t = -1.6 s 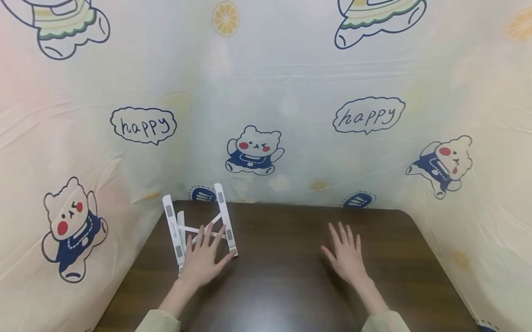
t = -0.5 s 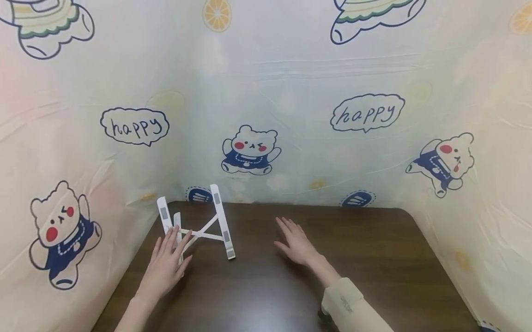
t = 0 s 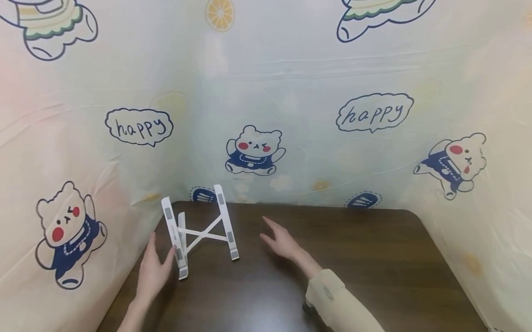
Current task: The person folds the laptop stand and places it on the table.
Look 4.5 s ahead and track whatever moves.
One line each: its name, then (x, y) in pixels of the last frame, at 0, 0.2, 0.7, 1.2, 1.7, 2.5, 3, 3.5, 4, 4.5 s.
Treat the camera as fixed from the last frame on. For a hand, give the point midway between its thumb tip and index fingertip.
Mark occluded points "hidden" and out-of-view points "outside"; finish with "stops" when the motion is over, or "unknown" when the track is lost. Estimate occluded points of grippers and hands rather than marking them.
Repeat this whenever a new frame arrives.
white folding laptop stand: (203, 233) (203, 233) (203, 233) (207, 237) (219, 238) (245, 234) (266, 237) (277, 239) stops
left hand: (154, 241) (159, 240) (163, 240) (171, 248) (183, 248) (210, 240) (231, 241) (243, 240) stops
right hand: (254, 226) (249, 223) (233, 227) (227, 233) (238, 236) (264, 237) (285, 242) (296, 245) (300, 247) (301, 247)

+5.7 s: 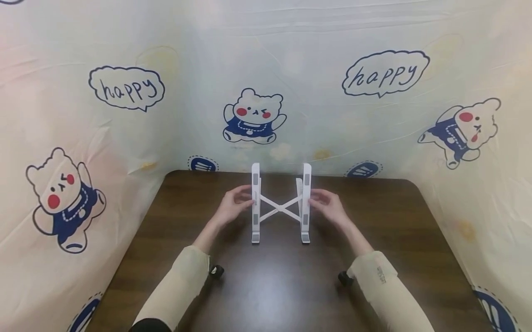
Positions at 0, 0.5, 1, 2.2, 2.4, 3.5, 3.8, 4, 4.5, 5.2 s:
white folding laptop stand: (280, 207) (280, 208) (281, 208) (283, 204) (284, 204) (289, 204) (290, 204) stops
left hand: (245, 194) (247, 197) (249, 197) (260, 201) (262, 201) (270, 200) (273, 200) (275, 200) (279, 200) (282, 201)
right hand: (302, 196) (301, 197) (302, 197) (292, 200) stops

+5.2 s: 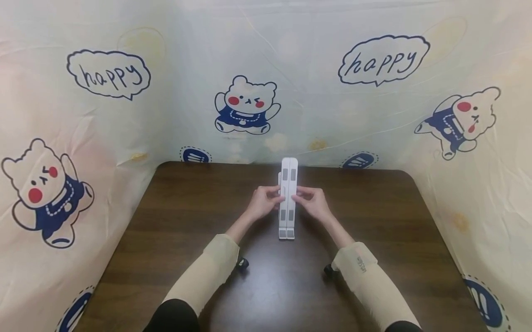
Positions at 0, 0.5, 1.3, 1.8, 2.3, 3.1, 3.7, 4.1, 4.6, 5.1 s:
left hand: (276, 192) (270, 182) (277, 162) (277, 163) (275, 175) (274, 215) (274, 218) (273, 217) (270, 214) (269, 210)
right hand: (286, 192) (287, 187) (288, 161) (289, 165) (291, 175) (288, 165) (292, 167) (298, 170) (302, 174) (304, 176)

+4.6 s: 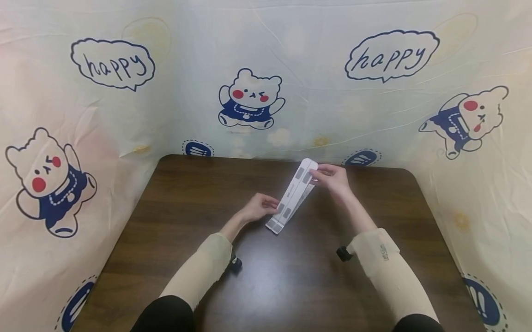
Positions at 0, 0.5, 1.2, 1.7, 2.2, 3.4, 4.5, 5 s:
left hand: (271, 209) (270, 205) (262, 203) (260, 212) (260, 211) (254, 196) stops
right hand: (304, 170) (307, 172) (309, 169) (310, 167) (313, 168) (314, 176) stops

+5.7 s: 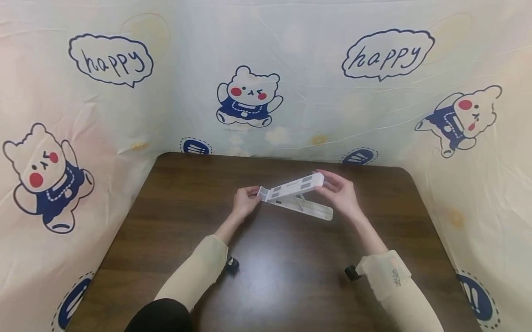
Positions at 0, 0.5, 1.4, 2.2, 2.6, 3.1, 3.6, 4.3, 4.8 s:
left hand: (252, 193) (253, 190) (260, 201) (262, 198) (262, 197) (262, 200) (270, 200) (271, 198) (275, 192)
right hand: (309, 179) (308, 181) (311, 183) (309, 188) (306, 191) (307, 192) (309, 195) (312, 202) (308, 222)

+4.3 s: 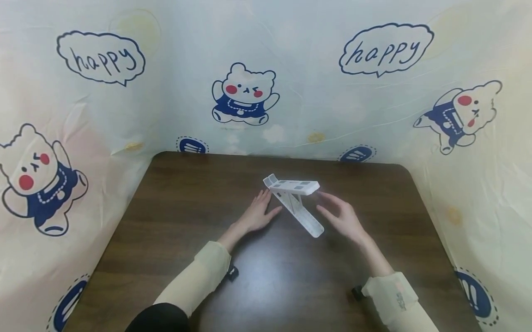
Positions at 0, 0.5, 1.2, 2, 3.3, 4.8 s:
white folding laptop stand: (293, 198) (294, 199) (294, 199) (295, 201) (289, 203) (284, 205)
right hand: (310, 200) (306, 221) (308, 228) (305, 232) (290, 241) (284, 193)

